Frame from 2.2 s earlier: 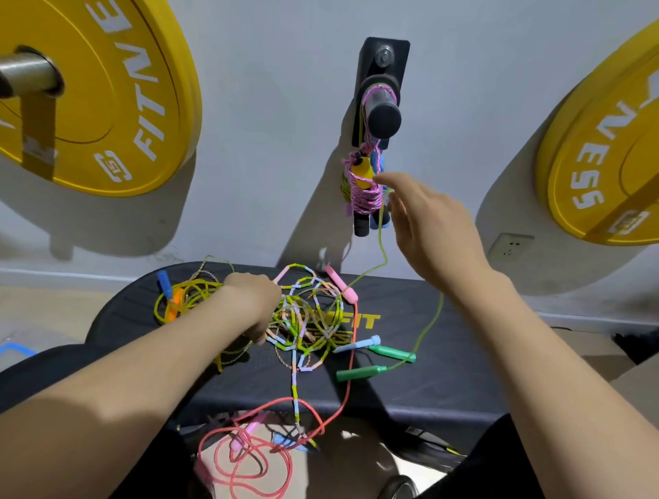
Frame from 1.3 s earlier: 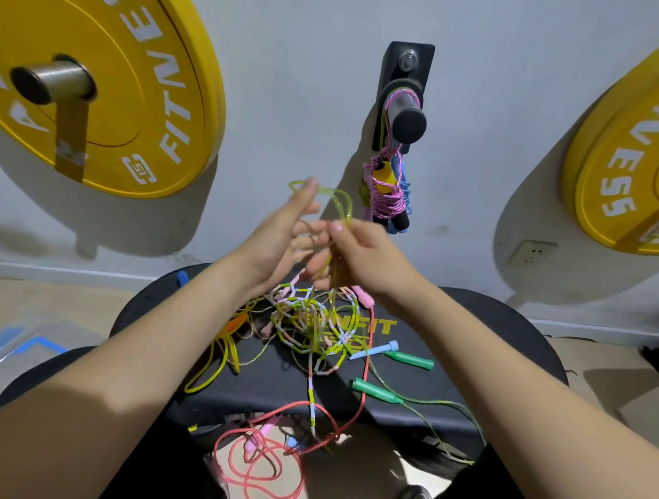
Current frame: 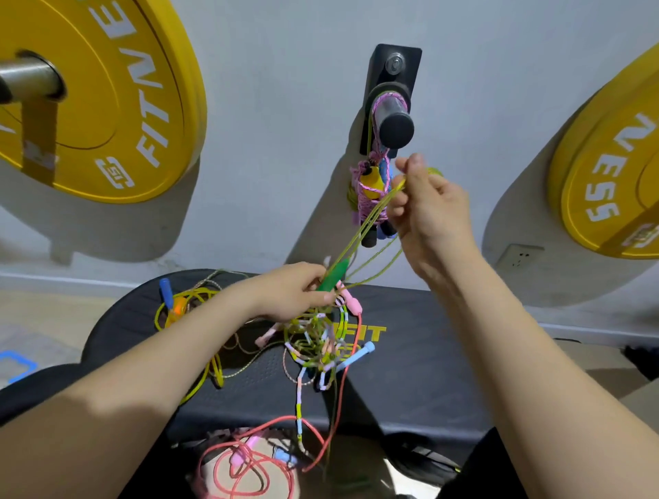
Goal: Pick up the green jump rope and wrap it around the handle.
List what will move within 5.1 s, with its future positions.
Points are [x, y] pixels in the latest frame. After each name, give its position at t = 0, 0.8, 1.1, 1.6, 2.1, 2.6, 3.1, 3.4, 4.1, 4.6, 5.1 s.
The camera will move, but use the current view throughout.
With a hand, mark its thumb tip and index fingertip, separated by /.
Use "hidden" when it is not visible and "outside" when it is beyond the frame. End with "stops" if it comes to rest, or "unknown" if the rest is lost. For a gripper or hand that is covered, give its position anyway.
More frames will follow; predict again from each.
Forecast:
green jump rope: [345, 257] [314, 281] [327, 270] [344, 241] [338, 258] [329, 281] [308, 288] [333, 285] [332, 265] [334, 237] [322, 233]
left hand: [331, 296]/[326, 299] [305, 168]/[309, 168] [288, 177]/[303, 205] [300, 257]/[315, 267] [320, 283]/[313, 287] [342, 249]/[345, 268] [352, 255]/[352, 257] [356, 258]/[362, 257] [345, 273]/[348, 270] [333, 251]/[342, 256] [322, 250]/[315, 229]
right hand: [414, 158]/[394, 169] [317, 240]/[297, 247] [338, 199]/[321, 214] [417, 166]/[394, 166] [389, 208]/[386, 203] [413, 244]/[413, 254] [358, 245]/[371, 272] [382, 228]/[372, 252] [365, 250]/[356, 256] [383, 225]/[361, 233] [358, 266]/[361, 273]

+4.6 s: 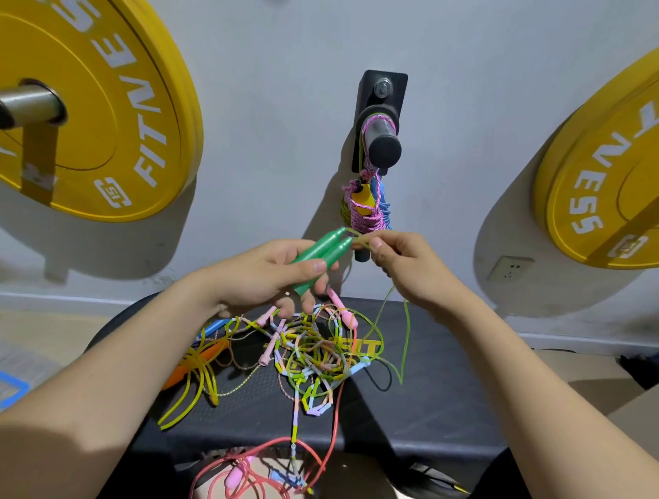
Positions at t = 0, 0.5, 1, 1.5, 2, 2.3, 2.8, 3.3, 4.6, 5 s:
green jump rope: [326, 253] [315, 250] [316, 299] [353, 292] [325, 255] [347, 272] [362, 239] [340, 270] [335, 239] [341, 275]
left hand: [325, 268]/[334, 272] [315, 266]/[308, 245] [328, 309]/[332, 288] [346, 294]/[339, 294] [311, 242]/[295, 244] [335, 262]/[340, 263] [345, 246]/[348, 242] [331, 270]/[336, 258] [319, 239]/[318, 231] [335, 272]/[341, 262]
right hand: [374, 242]/[353, 249] [351, 281]/[354, 288] [323, 296]/[325, 292] [356, 257]/[350, 257] [319, 307]/[332, 313] [366, 248]/[367, 248] [366, 264]/[356, 269] [363, 248]/[365, 270] [346, 267]/[336, 290] [353, 267]/[369, 282]

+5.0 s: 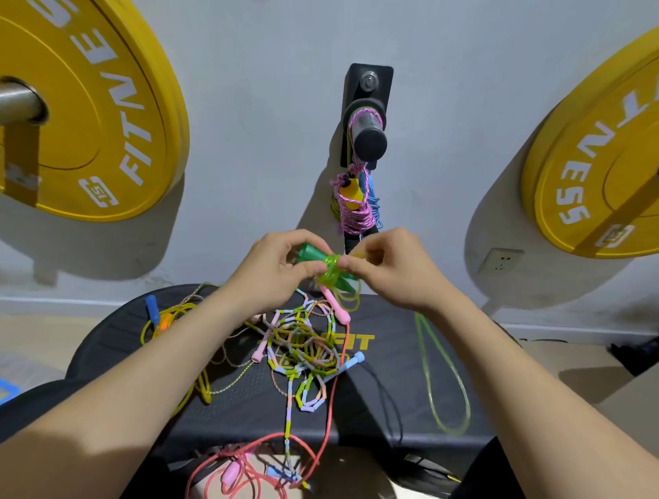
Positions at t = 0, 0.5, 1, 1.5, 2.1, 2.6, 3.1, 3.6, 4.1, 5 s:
green jump rope: [329, 270] [320, 227] [347, 261] [336, 235] [316, 239] [312, 248] [314, 263] [320, 263] [313, 244] [318, 253]
left hand: [323, 267]/[329, 256] [304, 230]/[297, 223] [327, 258]/[336, 246] [323, 251]/[306, 241] [332, 247]/[314, 226] [329, 250]/[325, 227] [319, 240]/[330, 248] [332, 243]/[319, 229] [320, 235]/[313, 222] [326, 262]/[325, 236]
right hand: [341, 261]/[357, 276] [335, 252]/[322, 272] [358, 231]/[358, 245] [334, 249]/[330, 256] [339, 248]/[341, 234] [371, 255]/[337, 245] [347, 226]/[346, 240] [381, 203]/[368, 218] [346, 229]/[342, 224] [331, 247]/[336, 247]

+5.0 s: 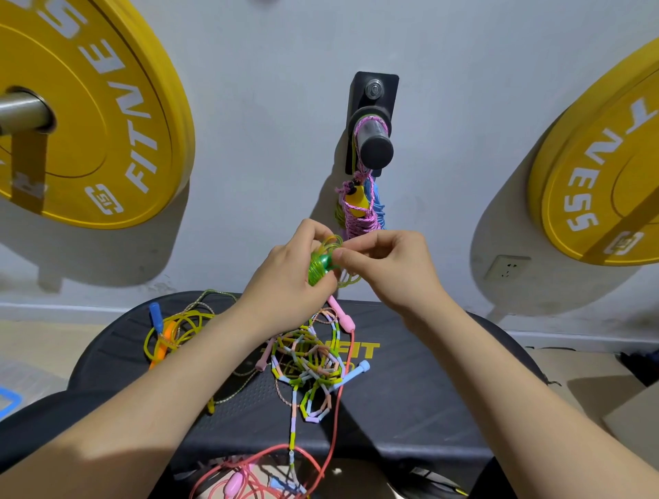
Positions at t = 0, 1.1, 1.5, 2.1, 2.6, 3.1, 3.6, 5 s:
green jump rope: [324, 261] [327, 270] [329, 280] [332, 271] [325, 281] [314, 288] [345, 274] [388, 186]
left hand: [332, 270]/[331, 244] [336, 279]/[345, 245] [366, 293]/[340, 250] [359, 267]/[337, 269] [360, 297]/[316, 297] [334, 243]/[335, 246] [340, 248]/[356, 252] [347, 148]/[357, 136]
right hand: [338, 256]/[342, 255] [345, 258]/[345, 255] [341, 263]/[335, 262] [375, 231]/[363, 238] [355, 228]/[350, 236] [368, 216]/[371, 228] [357, 206]/[351, 213] [381, 174]/[387, 161]

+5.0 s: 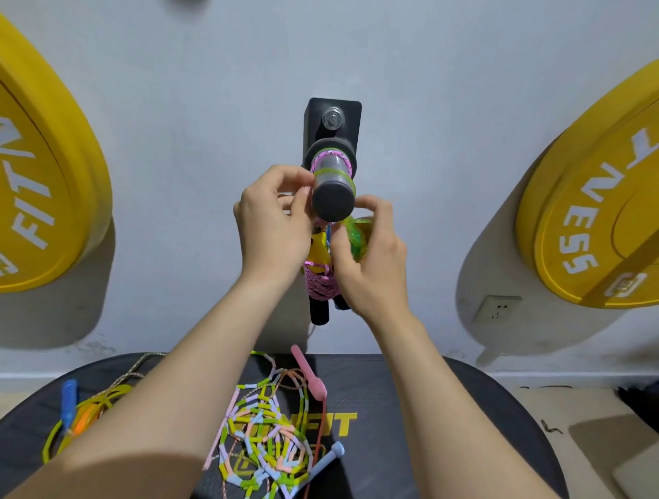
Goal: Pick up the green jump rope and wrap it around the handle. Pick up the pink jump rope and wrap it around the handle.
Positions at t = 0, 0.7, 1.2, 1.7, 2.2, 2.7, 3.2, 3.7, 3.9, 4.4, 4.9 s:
green jump rope: [353, 237] [351, 215] [352, 228] stops
pink jump rope: [309, 401] [309, 401] [309, 401] outside outside outside outside outside outside outside outside
beaded jump rope with light blue handles: [266, 440] [266, 440] [266, 440] [266, 440] [260, 468] [253, 467] [244, 496] [243, 493] [240, 494] outside outside
left hand: [299, 192]/[311, 177] [299, 232]/[308, 171] [187, 456]/[193, 453] outside outside outside outside outside outside outside outside
right hand: [343, 225]/[349, 207] [346, 234]/[375, 183] [282, 474]/[304, 466] outside outside outside outside outside outside outside outside

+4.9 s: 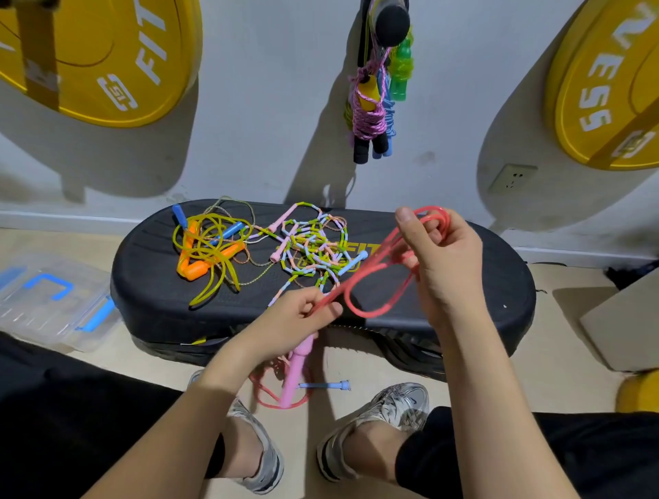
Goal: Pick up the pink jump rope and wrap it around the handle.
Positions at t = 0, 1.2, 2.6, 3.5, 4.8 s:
pink jump rope: [345, 288] [330, 328] [310, 342] [320, 346] [314, 324]
left hand: [341, 305]/[326, 319] [273, 324]/[286, 332] [313, 292]/[311, 300] [282, 304]/[290, 315] [309, 282]/[308, 263]
right hand: [400, 213]/[425, 233] [459, 236]/[449, 239] [370, 294]/[356, 292] [396, 276]/[395, 301] [317, 279]/[307, 271]

